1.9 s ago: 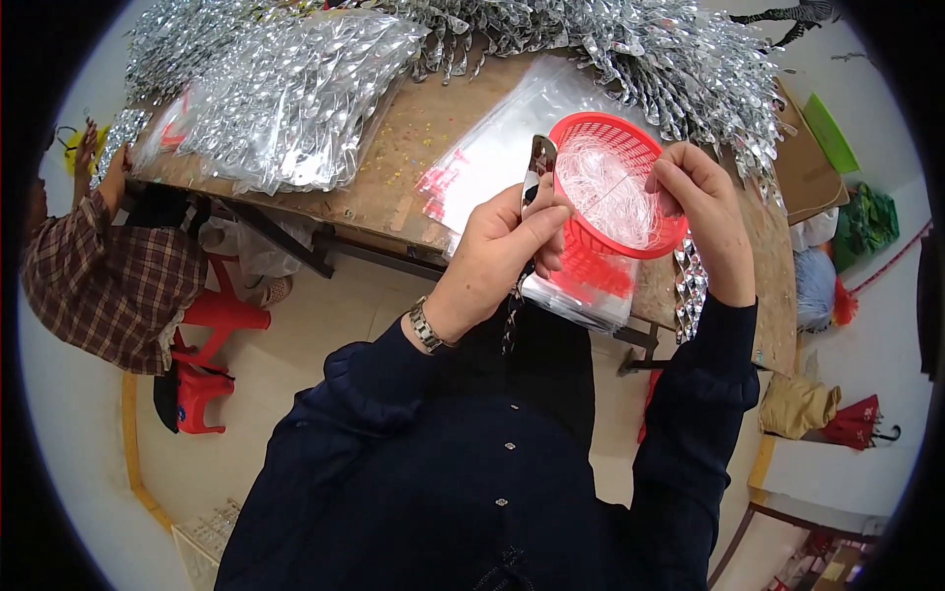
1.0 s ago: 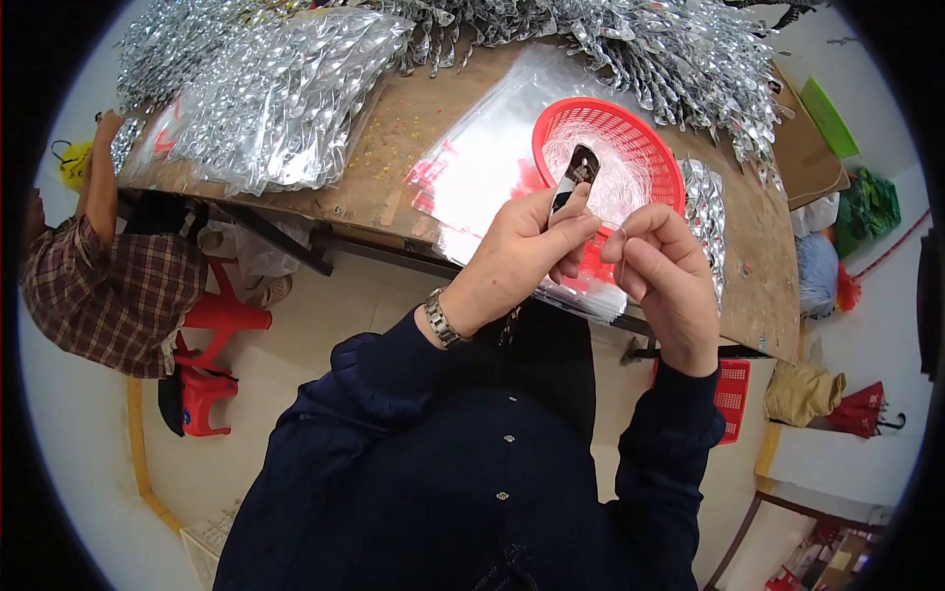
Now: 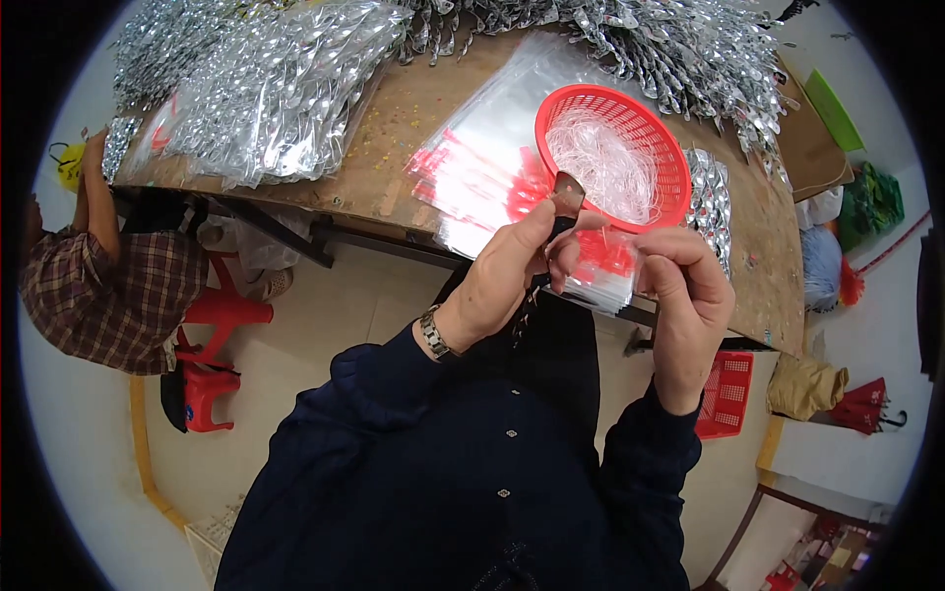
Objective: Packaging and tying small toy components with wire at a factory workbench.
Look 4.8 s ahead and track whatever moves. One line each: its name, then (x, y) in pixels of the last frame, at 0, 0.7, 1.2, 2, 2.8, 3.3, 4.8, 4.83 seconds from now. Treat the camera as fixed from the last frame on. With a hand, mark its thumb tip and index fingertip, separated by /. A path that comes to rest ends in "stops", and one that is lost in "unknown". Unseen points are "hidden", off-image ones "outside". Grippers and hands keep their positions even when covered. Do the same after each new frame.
silver twisted metal strip: (543, 260) (579, 245) (584, 248) (589, 257) (595, 285) (599, 293) (575, 296) (572, 293)
thin white string: (605, 230) (597, 236) (601, 245) (606, 248) (616, 261) (618, 268) (572, 280) (570, 277)
left hand: (551, 206)/(598, 225) (572, 247)/(592, 237) (578, 260)/(594, 245) (586, 269)/(601, 254) (592, 306)/(605, 278) (595, 281)/(614, 275) (550, 251)/(560, 253) (546, 244)/(558, 247)
right hand: (654, 252)/(645, 247) (618, 264)/(639, 210) (615, 263)/(629, 206) (614, 259)/(618, 211) (634, 275)/(637, 266) (639, 287)/(641, 284) (600, 312)/(602, 290) (601, 312)/(603, 288)

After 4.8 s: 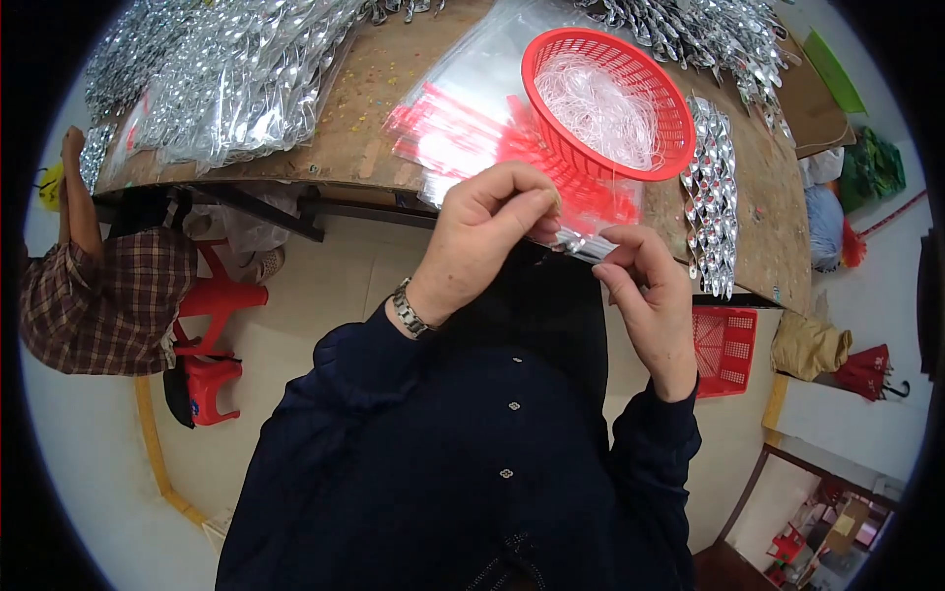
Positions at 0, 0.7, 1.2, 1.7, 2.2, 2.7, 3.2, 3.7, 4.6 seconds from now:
silver twisted metal strip: (573, 248) (530, 249) (528, 246) (526, 259) hidden hidden hidden hidden hidden
thin white string: (570, 230) (588, 260) (581, 242) (600, 192) (604, 205) (600, 207) (584, 211) (580, 215) (610, 210)
left hand: (542, 195)/(555, 198) (515, 143)/(535, 148) (535, 146)/(548, 150) (572, 172)/(587, 151) (587, 204)/(602, 183) (578, 200)/(590, 197) (570, 193)/(579, 188) (573, 201)/(581, 196) (581, 219)/(590, 218)
right hand: (606, 268)/(607, 242) (630, 269)/(618, 263) (640, 255)/(632, 238) (624, 216)/(624, 208) (619, 207)/(614, 206) (625, 205)/(617, 187) (588, 220)/(590, 175) (581, 223)/(585, 177) (622, 221)/(618, 184)

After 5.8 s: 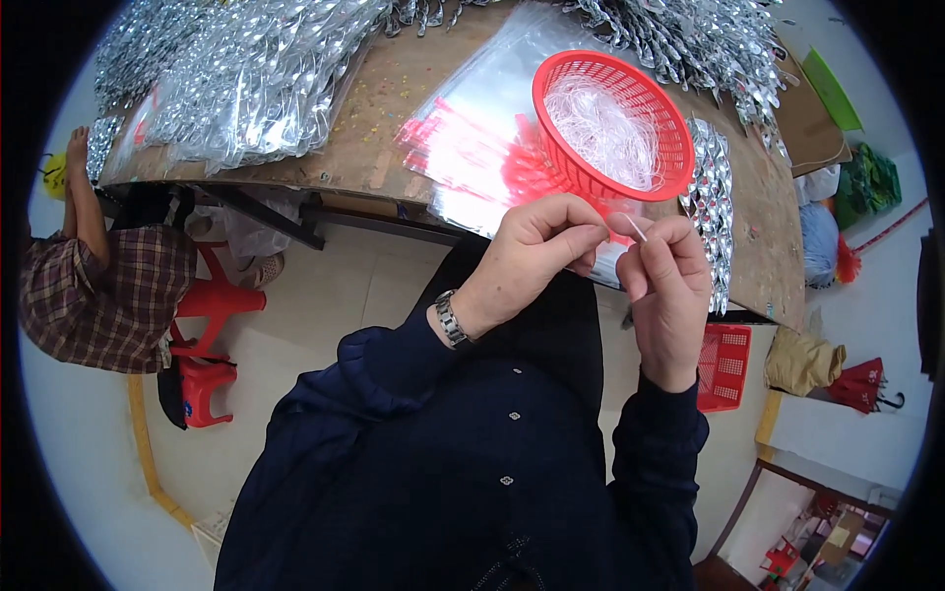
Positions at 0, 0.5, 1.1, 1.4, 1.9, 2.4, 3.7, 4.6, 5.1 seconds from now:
thin white string: (629, 225) (615, 240) (603, 254) (603, 247) (609, 260) (611, 263) (600, 256) (608, 253) (628, 264)
left hand: (597, 234)/(606, 234) (603, 246)/(611, 248) (597, 249)/(604, 255) (594, 247)/(602, 255) (597, 260)/(604, 271) (600, 265)/(606, 276) (592, 261)/(595, 262) (591, 256)/(599, 263) (597, 270)/(595, 281)
right hand: (654, 237)/(650, 242) (623, 269)/(628, 266) (601, 283)/(606, 275) (613, 270)/(618, 266) (623, 257)/(619, 260) (621, 255)/(617, 254) (615, 263)/(620, 261) (621, 258)/(620, 255) (685, 246)/(686, 240)

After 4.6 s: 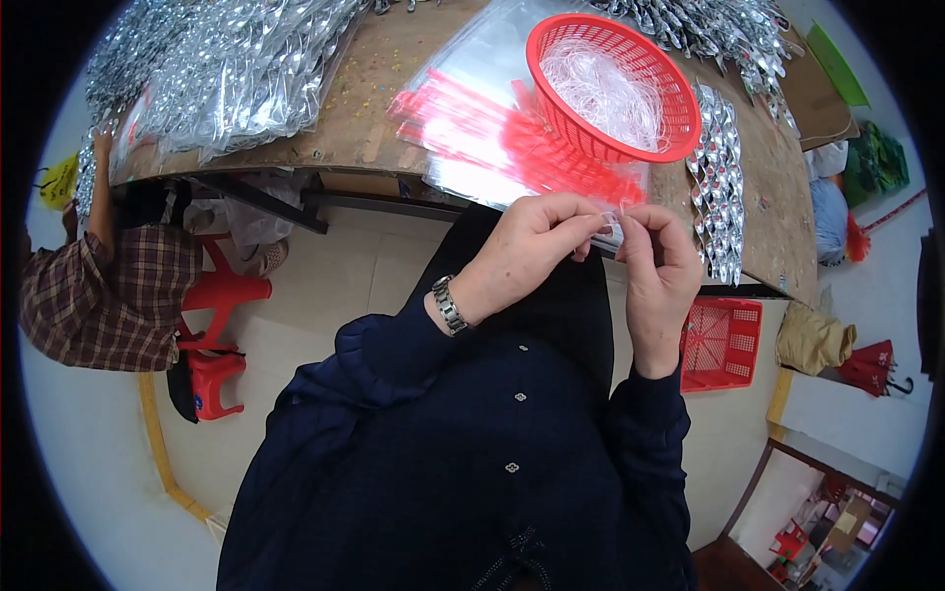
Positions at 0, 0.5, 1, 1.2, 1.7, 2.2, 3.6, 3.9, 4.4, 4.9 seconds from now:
silver twisted metal strip: hidden hidden hidden hidden (521, 260) hidden (738, 236) (758, 229) (729, 190) (735, 187)
thin white string: (614, 219) (636, 230) (656, 236) (648, 236) (653, 206) (620, 222) (768, 191) (765, 207) hidden hidden
left hand: (596, 222)/(606, 229) (604, 237)/(602, 248) (618, 249)/(618, 263) (632, 254)/(635, 265) (566, 205)/(576, 218) (600, 218)/(605, 234) (650, 169)/(670, 157) (619, 190)/(641, 191) (604, 183)/(624, 183) (480, 11)/(477, 12)
right hand: (628, 223)/(627, 221) (696, 211)/(696, 204) (713, 200)/(713, 175) (690, 200)/(688, 172) (760, 203)/(763, 182) (647, 238)/(643, 216) (742, 237)/(737, 243) (765, 187)/(764, 198) (721, 138)/(731, 144) (735, 146)/(744, 149)

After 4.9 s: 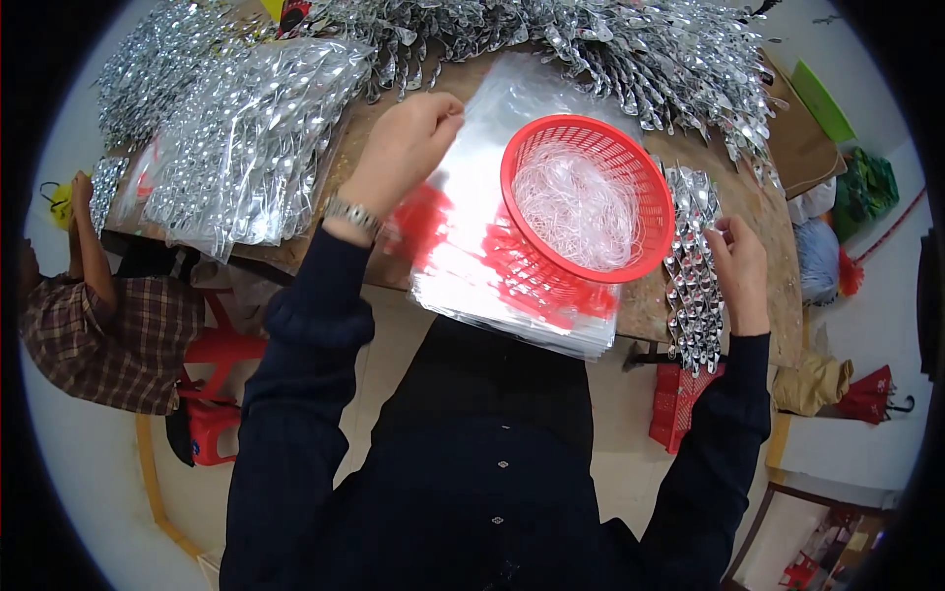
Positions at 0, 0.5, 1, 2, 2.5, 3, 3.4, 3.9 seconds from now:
silver twisted metal strip: hidden (439, 56) (441, 70) (548, 190) (636, 262) (476, 329) (475, 309) (482, 314)
left hand: (458, 118)/(457, 115) (428, 88)/(424, 89) (425, 104)/(421, 108) (448, 317)/(451, 326) (511, 382)/(526, 358) (465, 258)/(512, 261) (492, 267)/(514, 276) (504, 281)/(523, 291)
right hand: (711, 229)/(720, 230) (711, 293)/(715, 289) (669, 321)/(672, 315) (556, 339)/(548, 283) (586, 345)/(577, 331) (555, 385)/(556, 368) (638, 241)/(635, 227) (590, 199)/(591, 188)

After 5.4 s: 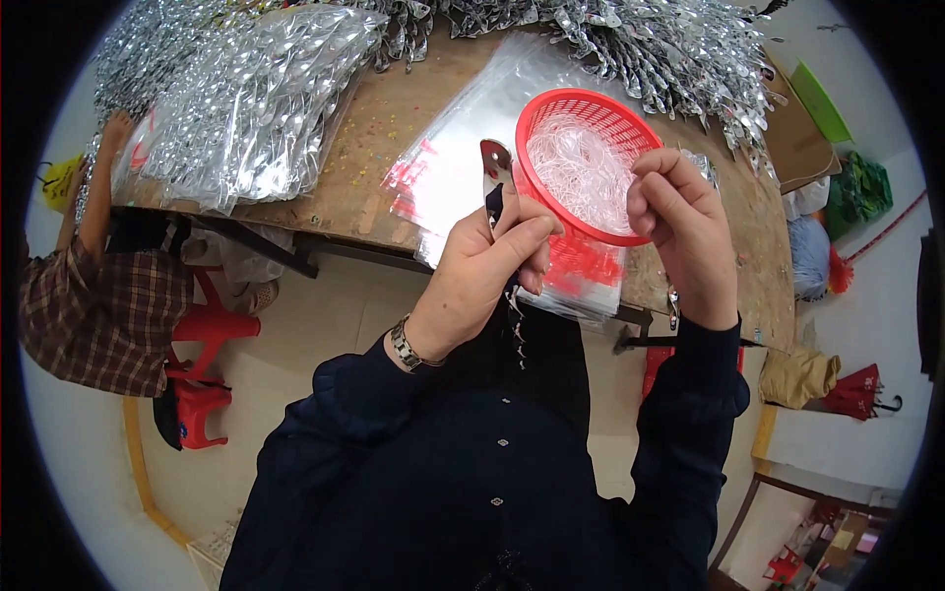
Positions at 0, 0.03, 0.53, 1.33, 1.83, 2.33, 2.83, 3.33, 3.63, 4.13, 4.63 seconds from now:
silver twisted metal strip: (506, 259) (506, 259) (531, 261) (537, 257) (519, 258) (536, 273) (563, 257) (570, 255) (577, 260) (588, 273) (588, 295)
thin white string: (605, 204) (605, 204) (613, 222) (601, 244) (584, 249) (602, 257) (605, 251) (600, 242) (604, 245) (602, 262) (597, 280)
left hand: (537, 221)/(553, 227) (539, 221)/(555, 226) (569, 231)/(587, 225) (586, 248)/(594, 243) (565, 239)/(566, 239) (533, 221)/(581, 234) (564, 254)/(587, 259) (569, 265)/(591, 266) (572, 271)/(592, 271) (585, 289)/(593, 287) (589, 313)/(593, 311)
right hand: (648, 173)/(636, 171) (649, 177)/(635, 171) (651, 208)/(635, 186) (606, 245)/(607, 237) (601, 267)/(598, 261) (630, 275)/(633, 276) (620, 269)/(619, 269) (615, 265)/(615, 271) (614, 265)/(615, 264) (621, 261)/(621, 261) (628, 278)/(624, 270)

